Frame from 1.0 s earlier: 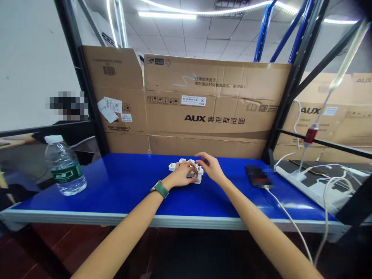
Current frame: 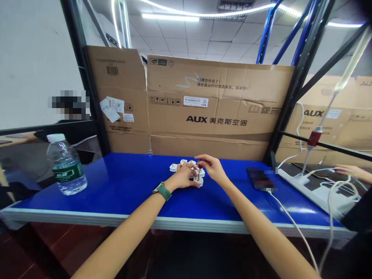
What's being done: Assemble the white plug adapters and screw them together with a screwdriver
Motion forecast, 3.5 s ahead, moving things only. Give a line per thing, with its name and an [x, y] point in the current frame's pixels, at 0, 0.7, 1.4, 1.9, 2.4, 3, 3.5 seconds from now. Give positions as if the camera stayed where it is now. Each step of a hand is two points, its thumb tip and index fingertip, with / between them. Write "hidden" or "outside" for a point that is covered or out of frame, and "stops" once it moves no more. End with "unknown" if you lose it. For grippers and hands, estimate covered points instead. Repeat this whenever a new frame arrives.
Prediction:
small red-handled screwdriver: [199, 169] [214, 176] [205, 179] stops
left hand: [200, 187]/[197, 179] [194, 180]/[201, 176] [168, 167]/[166, 162] stops
right hand: [201, 162]/[195, 159] [206, 162]/[209, 164] [212, 170]/[215, 165] stops

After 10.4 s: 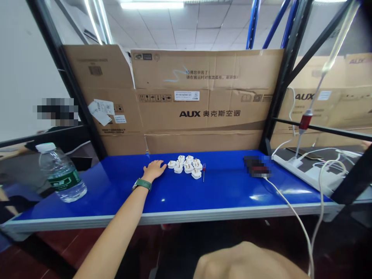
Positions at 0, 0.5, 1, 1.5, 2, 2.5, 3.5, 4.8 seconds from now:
small red-handled screwdriver: [204, 171] [204, 171] [202, 170] [207, 171] [217, 164] [222, 165] [220, 162] [205, 160]
white plug adapter with detachable pin plate: [171, 164] [171, 164] [171, 163] [167, 158] [192, 159] [202, 172] [197, 172] [201, 172]
left hand: [166, 163]/[164, 162] [166, 159]/[168, 161] [172, 166]/[173, 162] [171, 159]/[169, 155] [199, 166]/[198, 156] [205, 178]/[206, 171] [201, 176]/[200, 171] [204, 176]/[204, 169]

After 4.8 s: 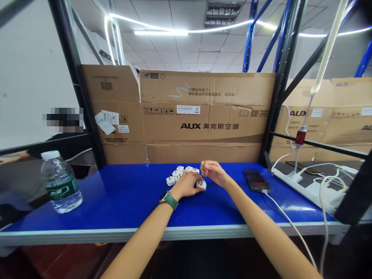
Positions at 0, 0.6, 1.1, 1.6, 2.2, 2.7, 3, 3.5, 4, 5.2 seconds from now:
small red-handled screwdriver: [205, 172] [204, 173] [204, 172] [203, 172] [203, 172] [204, 172] [204, 171] [204, 170] [203, 169] [203, 163]
left hand: [204, 190]/[203, 182] [204, 190]/[204, 182] [205, 190]/[204, 181] [205, 190]/[203, 183] [206, 191]/[202, 185] [206, 190]/[203, 185] [206, 190]/[202, 185] [205, 190]/[203, 185] [205, 190]/[204, 184] [203, 182]/[201, 178]
right hand: [206, 167]/[210, 172] [211, 165]/[210, 171] [210, 160]/[214, 171] [205, 161]/[203, 165] [203, 163]/[201, 167] [204, 162]/[205, 165] [205, 161]/[201, 166] [206, 160]/[204, 162] [205, 162]/[201, 160] [209, 157]/[201, 152]

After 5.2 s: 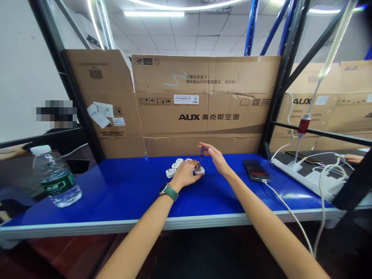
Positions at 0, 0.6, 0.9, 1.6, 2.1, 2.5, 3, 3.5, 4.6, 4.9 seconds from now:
small red-handled screwdriver: [202, 155] [202, 162] [204, 162] [208, 158] [213, 163] [213, 162] [213, 160] [210, 160] hidden hidden
white plug adapter with detachable pin plate: [199, 170] [201, 177] [202, 176] [201, 177] [205, 178] [202, 178] stops
left hand: [203, 173]/[200, 170] [205, 181]/[202, 175] [205, 181]/[202, 176] [205, 182]/[203, 175] [205, 181]/[204, 175] [206, 184]/[203, 177] [204, 181]/[202, 176] [207, 180]/[202, 176] [206, 184]/[204, 177] [203, 182]/[203, 175]
right hand: [208, 149]/[200, 143] [200, 158]/[200, 156] [202, 156]/[202, 152] [211, 148]/[211, 145] [217, 152]/[216, 149] [218, 153]/[218, 150] [215, 150]/[215, 147] [212, 152]/[213, 150] [209, 158]/[207, 160] [210, 177]/[204, 174]

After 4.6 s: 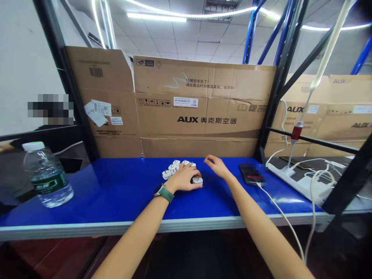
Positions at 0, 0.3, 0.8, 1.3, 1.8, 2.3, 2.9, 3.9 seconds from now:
white plug adapter with detachable pin plate: [198, 181] [198, 180] [198, 168] [196, 164] [192, 165] [161, 157] hidden [149, 170]
white plug adapter cover: hidden hidden hidden hidden [200, 160] [208, 175] stops
white plug adapter: [167, 174] [167, 174] [167, 174] [167, 174] [167, 174] [167, 174] [167, 174] [189, 183]
left hand: [202, 187]/[201, 179] [200, 184]/[200, 178] [199, 173]/[200, 166] [199, 169]/[197, 162] [197, 168]/[194, 162] [165, 158]/[162, 158] [166, 168]/[163, 168] [193, 190]/[186, 180]
right hand: [206, 161]/[204, 163] [206, 179]/[200, 177] [201, 173]/[200, 167] [199, 168]/[197, 160] [201, 164]/[201, 157] [204, 174]/[207, 172] [210, 159]/[209, 160] [213, 149]/[213, 157]

